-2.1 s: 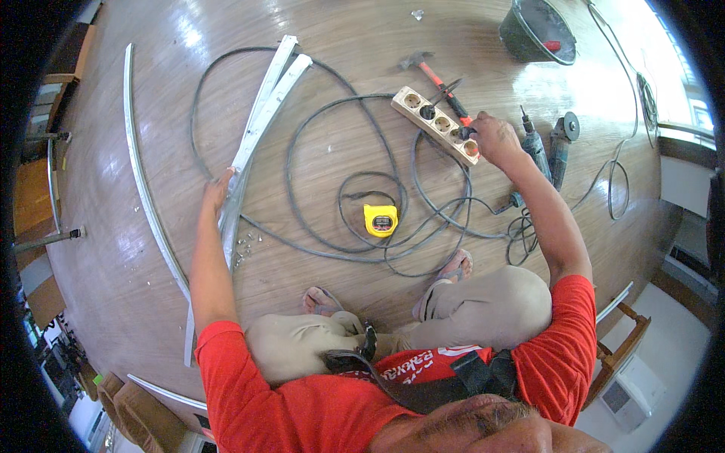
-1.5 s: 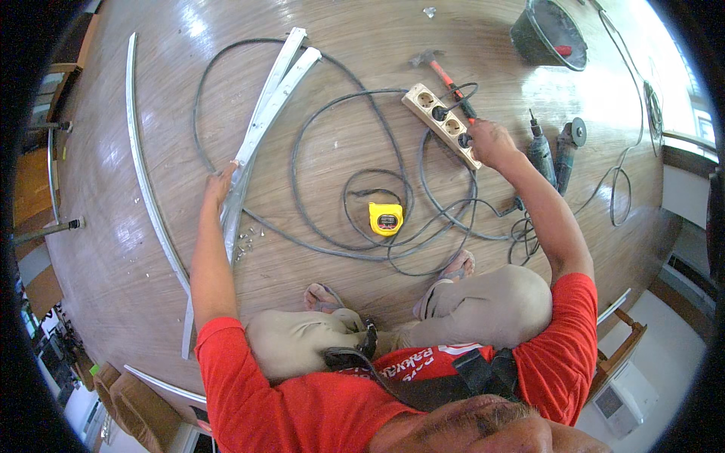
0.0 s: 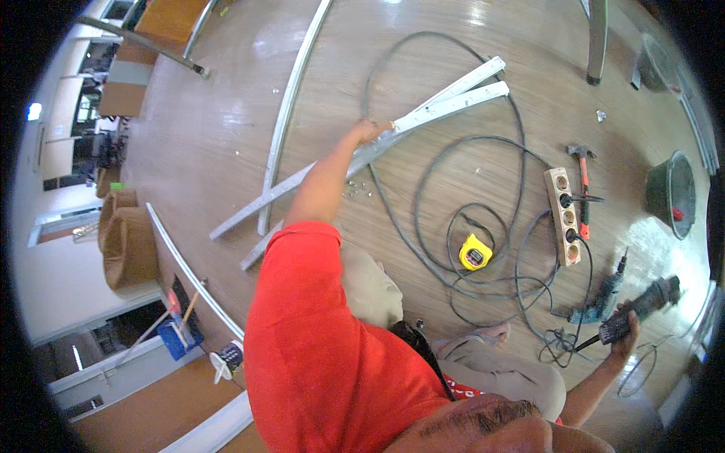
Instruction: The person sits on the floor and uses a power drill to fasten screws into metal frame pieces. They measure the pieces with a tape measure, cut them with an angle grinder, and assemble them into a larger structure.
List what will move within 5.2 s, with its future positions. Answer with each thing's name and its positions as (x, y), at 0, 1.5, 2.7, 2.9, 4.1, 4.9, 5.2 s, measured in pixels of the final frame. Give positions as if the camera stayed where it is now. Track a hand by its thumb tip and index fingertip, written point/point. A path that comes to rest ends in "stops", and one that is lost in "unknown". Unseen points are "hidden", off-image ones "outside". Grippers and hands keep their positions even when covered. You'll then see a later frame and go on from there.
angle grinder: (639, 308) (425, 160) (436, 148) (446, 142) (462, 150) (460, 145) (462, 142)
silver metal channel: (365, 140) (315, 168) stops
left hand: (396, 127)/(373, 127) (437, 235)/(454, 200) (464, 218)/(461, 183) (450, 226)/(456, 187) (383, 152)/(371, 142) stops
right hand: (632, 308)/(628, 303) (466, 154)/(434, 158) (432, 154)/(449, 151) (430, 159)/(464, 146) (460, 169)/(478, 156) (457, 162)/(472, 150) (457, 160)/(475, 144)

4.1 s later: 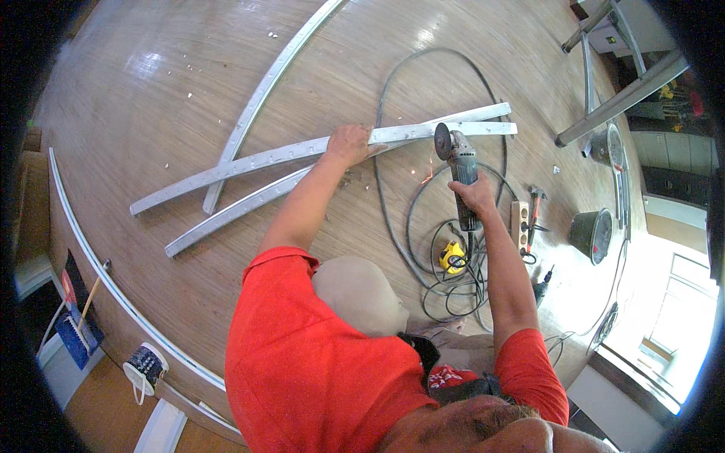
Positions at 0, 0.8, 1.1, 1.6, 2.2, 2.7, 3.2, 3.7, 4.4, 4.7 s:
angle grinder: (463, 170) (466, 166) (466, 163) (466, 163) (464, 158) (462, 153) (472, 164) stops
right hand: (452, 184)/(466, 176) (455, 178)/(464, 170) (454, 176)/(466, 166) (452, 174)/(465, 164) (450, 171)/(464, 163) (450, 164)/(461, 157) (459, 176)/(473, 167) stops

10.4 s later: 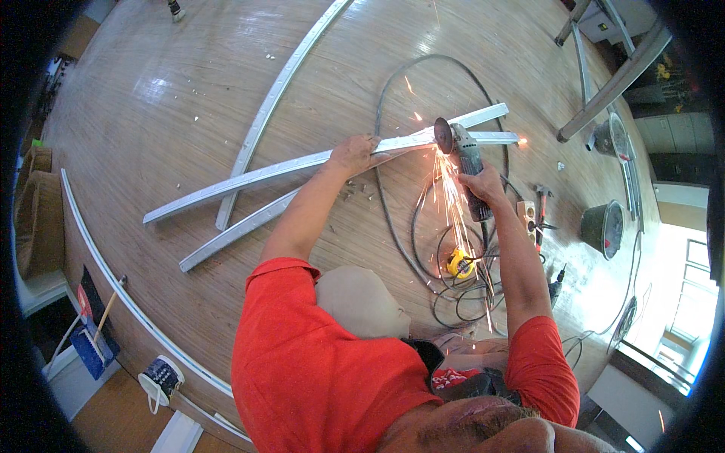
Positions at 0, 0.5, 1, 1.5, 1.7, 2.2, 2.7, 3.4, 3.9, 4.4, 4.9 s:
angle grinder: (470, 163) (468, 162) (468, 162) (473, 163) (497, 164) (564, 228) (554, 299) (535, 326) (536, 329) (536, 328) (544, 328)
silver metal channel: (326, 157) (325, 158) (325, 157) (304, 162) (298, 161) (308, 157) (316, 154) (340, 148) (319, 158) (290, 158) (281, 163)
left hand: (387, 157)/(376, 142) (388, 157)/(376, 143) (387, 158)/(376, 143) (386, 155)/(376, 139) (381, 147)/(371, 129) (364, 152)/(352, 130) (337, 154)/(322, 129) (359, 169)/(348, 147) (353, 169)/(347, 146) (305, 169)/(298, 145) (288, 172)/(302, 144)
right hand: (459, 179)/(468, 167) (459, 176)/(469, 165) (457, 175)/(468, 165) (462, 176)/(474, 167) (484, 175)/(509, 157) (552, 233)/(563, 223) (566, 299)/(555, 289) (545, 325)/(539, 320) (542, 322)/(535, 318) (535, 320)/(530, 325) (547, 326)/(552, 337)

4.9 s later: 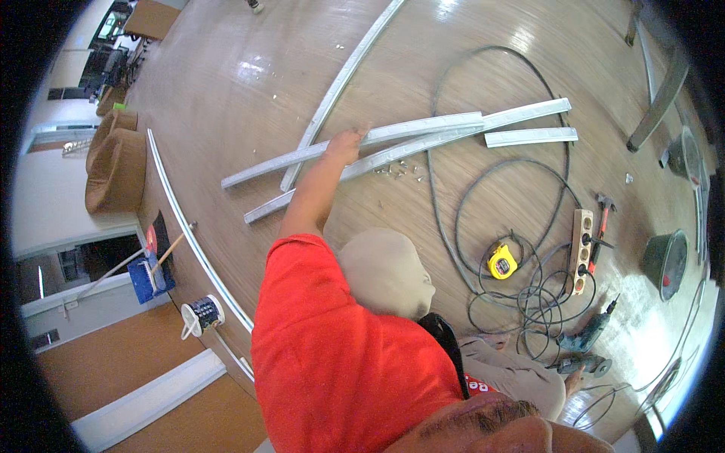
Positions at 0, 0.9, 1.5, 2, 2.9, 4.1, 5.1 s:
silver metal channel: (346, 140) (312, 112) (315, 114) (312, 109) (313, 107) (313, 107) (307, 98)
silver metal channel: (397, 152) (397, 152) (397, 152) (397, 152) (405, 151) (413, 150) (413, 150)
left hand: (352, 149)/(367, 125) (324, 112)/(331, 89) (320, 112)/(326, 99) (345, 106)/(331, 91) (409, 161)/(408, 139) (353, 89)/(352, 104) (343, 90)/(339, 91)
right hand: (585, 362)/(586, 377) (625, 274)/(638, 257) (587, 259)/(601, 242) (587, 261)/(599, 246) (585, 275)/(593, 260) (606, 278)/(613, 264) (597, 275)/(604, 260)

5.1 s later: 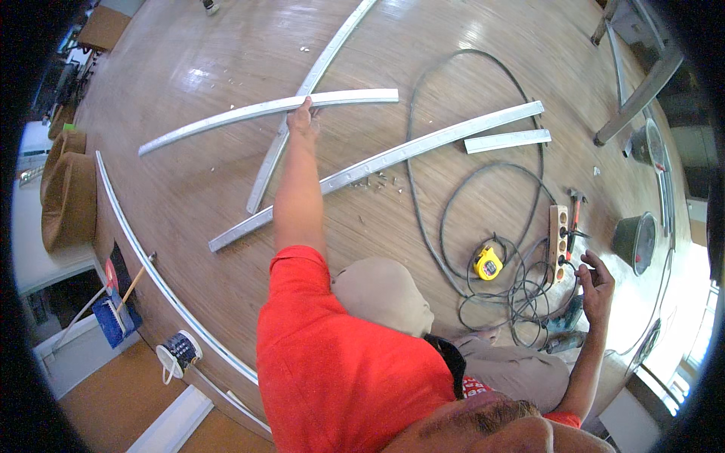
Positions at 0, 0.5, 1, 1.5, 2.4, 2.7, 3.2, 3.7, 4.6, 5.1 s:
silver metal channel: (376, 163) (376, 163) (376, 163) (376, 163) (376, 163) (376, 163) (376, 163) (376, 163) (365, 156) (390, 153)
short metal channel offcut: (507, 140) (507, 140) (507, 140) (507, 140) (533, 145) (559, 182) (583, 224) hidden hidden hidden
left hand: (308, 97)/(303, 99) (294, 97)/(292, 102) (292, 110)/(279, 119) (412, 152)/(400, 130) (512, 161)/(513, 139) (556, 195)/(553, 170) (583, 233)/(578, 209) (611, 284)/(611, 265) (341, 183)/(334, 170) (378, 188)/(361, 173)
right hand: (583, 267)/(587, 253) (582, 265)/(586, 253) (581, 263)/(585, 249) (577, 264)/(581, 250) (591, 295)/(593, 281) (593, 300)/(597, 287) (599, 309)/(602, 295) (599, 311)/(604, 297) (547, 264)/(550, 263) (536, 282)/(534, 289)

